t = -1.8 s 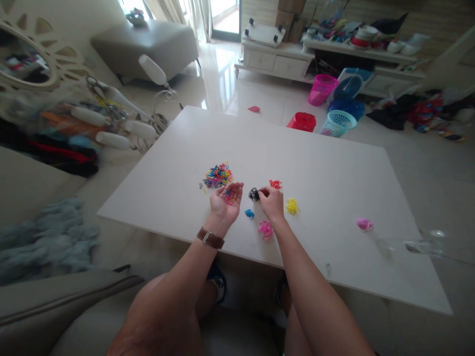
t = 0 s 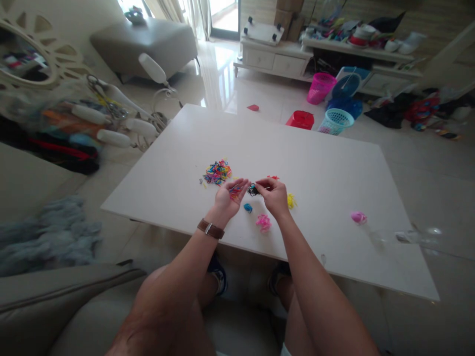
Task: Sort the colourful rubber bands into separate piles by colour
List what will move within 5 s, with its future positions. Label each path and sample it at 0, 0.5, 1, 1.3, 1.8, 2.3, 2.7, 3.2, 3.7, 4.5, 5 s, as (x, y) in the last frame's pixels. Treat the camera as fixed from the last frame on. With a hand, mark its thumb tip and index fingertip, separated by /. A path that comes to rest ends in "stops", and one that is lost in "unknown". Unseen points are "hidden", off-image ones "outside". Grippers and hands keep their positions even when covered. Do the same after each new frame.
handful of mixed rubber bands: (236, 193) (231, 192) (242, 198) (244, 201) (243, 196) hidden hidden hidden hidden hidden (246, 200)
blue rubber band: (254, 186) (248, 206) hidden hidden hidden hidden hidden hidden hidden hidden hidden
left hand: (236, 185)/(240, 176) (232, 183)/(237, 175) (243, 185)/(250, 181) (248, 190)/(249, 188) (245, 188)/(247, 184) (247, 189)/(245, 184) (239, 184)/(234, 179) (243, 186)/(239, 181) (250, 190)/(248, 186) (258, 193)/(256, 190) (249, 193)/(253, 187)
right hand: (255, 185)/(254, 185) (248, 204)/(247, 204) (247, 193)/(242, 191) (250, 195)/(247, 196) (254, 192)/(252, 194) (255, 188)/(254, 189) (253, 204)/(248, 203) (250, 193)/(249, 191) (253, 187)/(251, 189) (260, 187)/(260, 191) (267, 218)/(267, 220)

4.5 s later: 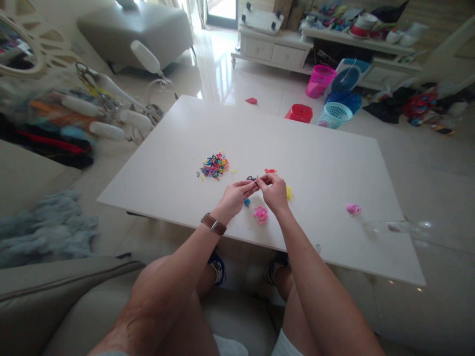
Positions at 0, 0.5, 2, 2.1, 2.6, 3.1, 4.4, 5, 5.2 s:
pile of pink rubber bands: (260, 214) (260, 214) (266, 216) (266, 217) (269, 221) stops
left hand: (255, 185)/(253, 182) (246, 185)/(250, 179) (245, 185)/(247, 180) (245, 185)/(248, 180) (245, 183)/(252, 178) (250, 186)/(258, 182) (250, 184)/(249, 180) (246, 181)/(244, 176) (246, 181)/(245, 177)
right hand: (258, 179)/(257, 183) (264, 210)/(264, 212) (258, 225)/(261, 212) (260, 221)/(260, 214) (265, 194)/(264, 196) (251, 194)/(246, 192) (256, 180)/(256, 186) (275, 215)/(275, 218) (273, 215)/(278, 218)

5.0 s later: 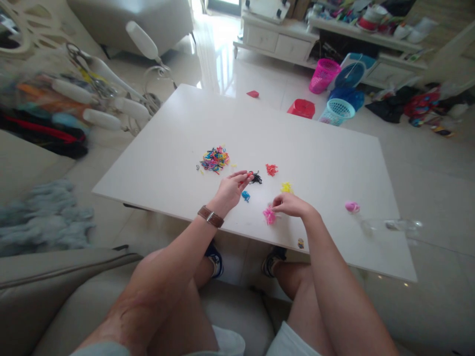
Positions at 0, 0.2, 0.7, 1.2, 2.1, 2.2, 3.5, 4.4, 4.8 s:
left hand: (247, 176)/(245, 171) (247, 176)/(246, 172) (254, 182)/(254, 178) (242, 176)/(251, 173) (232, 171)/(242, 167) (232, 171)/(242, 167) (251, 170)/(247, 174) (248, 169)/(240, 172) (246, 169)/(239, 171)
right hand: (274, 211)/(274, 213) (272, 211)/(277, 213) (257, 182)/(257, 179) (275, 176)/(277, 177) (247, 173)/(246, 173) (243, 177)/(241, 177) (255, 176)/(256, 179) (264, 175)/(263, 177) (265, 174)/(265, 177)

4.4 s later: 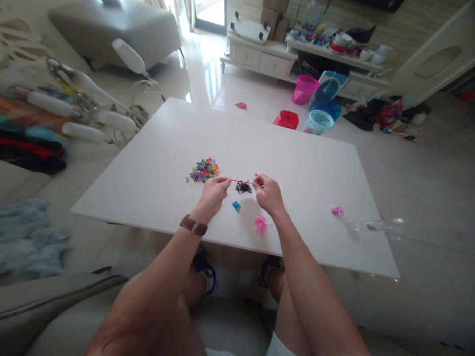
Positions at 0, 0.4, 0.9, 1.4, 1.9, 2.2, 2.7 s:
red rubber band: (242, 181) (242, 181) (241, 182) (242, 183) (242, 184) (242, 185) (263, 178)
left hand: (237, 180)/(230, 183) (236, 180)/(229, 183) (244, 179)/(237, 182) (246, 181)/(240, 185) (246, 182)/(240, 186) (239, 186)/(239, 186) (227, 183)/(234, 176)
right hand: (254, 184)/(253, 187) (255, 184)/(254, 187) (245, 184)/(245, 187) (245, 184)/(244, 187) (246, 184)/(246, 186) (250, 185)/(249, 186) (265, 177)/(263, 178)

